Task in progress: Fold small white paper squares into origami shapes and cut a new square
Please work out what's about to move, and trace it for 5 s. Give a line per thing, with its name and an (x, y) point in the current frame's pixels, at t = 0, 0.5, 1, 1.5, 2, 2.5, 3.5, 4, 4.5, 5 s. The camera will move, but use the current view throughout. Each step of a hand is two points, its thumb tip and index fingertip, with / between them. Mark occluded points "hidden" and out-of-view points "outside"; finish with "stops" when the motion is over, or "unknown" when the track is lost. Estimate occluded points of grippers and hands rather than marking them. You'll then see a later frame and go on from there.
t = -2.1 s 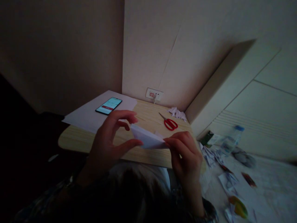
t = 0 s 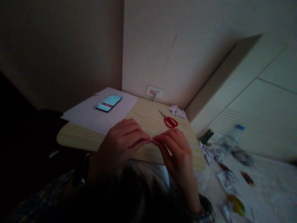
left hand: (151, 137)/(148, 141) (151, 138)/(147, 142) (151, 136)/(147, 143) (151, 137)/(149, 141) (149, 136)/(147, 139) (149, 136)/(147, 139) (147, 136)/(143, 140) (148, 137)/(146, 139) (144, 135)/(143, 130) (140, 132)/(137, 136)
right hand: (155, 139)/(152, 143) (157, 140)/(154, 143) (157, 139)/(155, 143) (157, 140)/(155, 143) (158, 139)/(156, 143) (158, 140)/(156, 143) (158, 139)/(155, 142) (156, 139)/(153, 143) (161, 140)/(158, 144) (162, 141)/(158, 145)

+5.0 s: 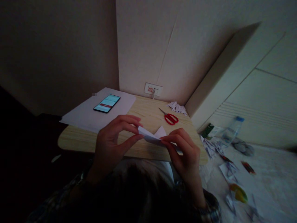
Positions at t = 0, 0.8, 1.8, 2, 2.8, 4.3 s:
left hand: (142, 132)/(139, 137) (142, 134)/(140, 138) (147, 138)/(142, 128) (149, 139)/(148, 134) (147, 138)/(148, 138) (142, 138)/(148, 141)
right hand: (164, 140)/(160, 144) (157, 137)/(156, 145) (155, 138)/(154, 144) (155, 139)/(154, 145) (156, 138)/(153, 144) (156, 140)/(154, 146)

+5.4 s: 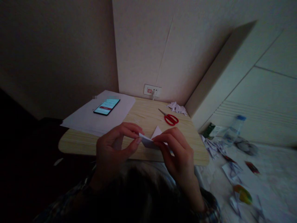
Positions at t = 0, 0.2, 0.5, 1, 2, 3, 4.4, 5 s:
folded white paper sheet: (149, 141) (150, 140) (149, 141) (149, 143) (149, 145) (149, 144) (145, 140) (151, 135)
left hand: (138, 136)/(139, 142) (143, 137)/(141, 134) (147, 140)/(142, 135) (147, 141)/(142, 135) (146, 141)/(139, 135) (145, 139)/(137, 133) (134, 131)/(131, 129) (135, 130)/(137, 129)
right hand: (157, 140)/(153, 145) (158, 139)/(154, 145) (157, 140)/(151, 144) (153, 140)/(150, 146) (155, 141)/(150, 147) (156, 141)/(151, 147) (154, 139)/(153, 146) (171, 134)/(170, 138)

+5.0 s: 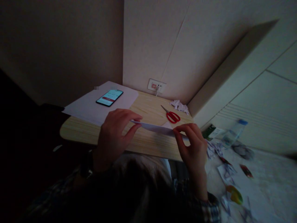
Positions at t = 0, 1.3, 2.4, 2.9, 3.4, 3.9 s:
folded white paper sheet: (155, 129) (153, 129) (147, 100) (156, 113) (152, 119) (151, 116)
left hand: (139, 122)/(142, 122) (136, 128)/(138, 132) (135, 112)/(137, 114) (152, 127)/(148, 121) (141, 114)/(140, 112) (139, 112)/(135, 109)
right hand: (175, 130)/(174, 134) (159, 143)/(159, 130) (151, 132)/(154, 123) (153, 129)/(154, 128) (151, 134)/(151, 134) (152, 133)/(153, 132)

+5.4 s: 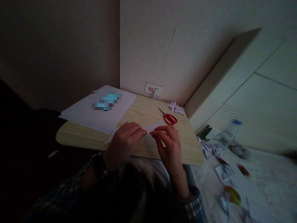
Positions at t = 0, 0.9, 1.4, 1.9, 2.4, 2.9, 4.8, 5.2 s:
folded white paper sheet: (148, 133) (148, 130) (148, 129) (149, 130) (157, 125) (157, 124) (148, 130) (142, 109)
left hand: (145, 132)/(146, 136) (146, 133)/(146, 138) (140, 131)/(141, 136) (146, 143)/(147, 144) (127, 122)/(125, 112) (128, 124)/(125, 119) (126, 125)/(129, 133) (123, 123)/(119, 121)
right hand: (155, 134)/(149, 135) (155, 135)/(155, 139) (174, 133)/(175, 138) unknown

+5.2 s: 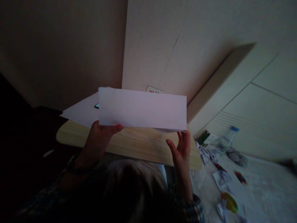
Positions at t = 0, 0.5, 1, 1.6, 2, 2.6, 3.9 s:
folded white paper sheet: (144, 111) (141, 118) (141, 105) (141, 126) (141, 135) (146, 129) (135, 98)
left hand: (125, 124)/(121, 122) (126, 107)/(123, 105) (129, 102)/(127, 98) (145, 110)/(143, 106) (147, 118)/(147, 116) (128, 124)/(129, 125) (108, 108)/(112, 106)
right hand: (166, 138)/(179, 125) (163, 136)/(162, 144) (176, 134)/(174, 127) (160, 141)/(160, 135) (159, 133)/(158, 132) (167, 128)/(166, 128) (168, 125)/(169, 126)

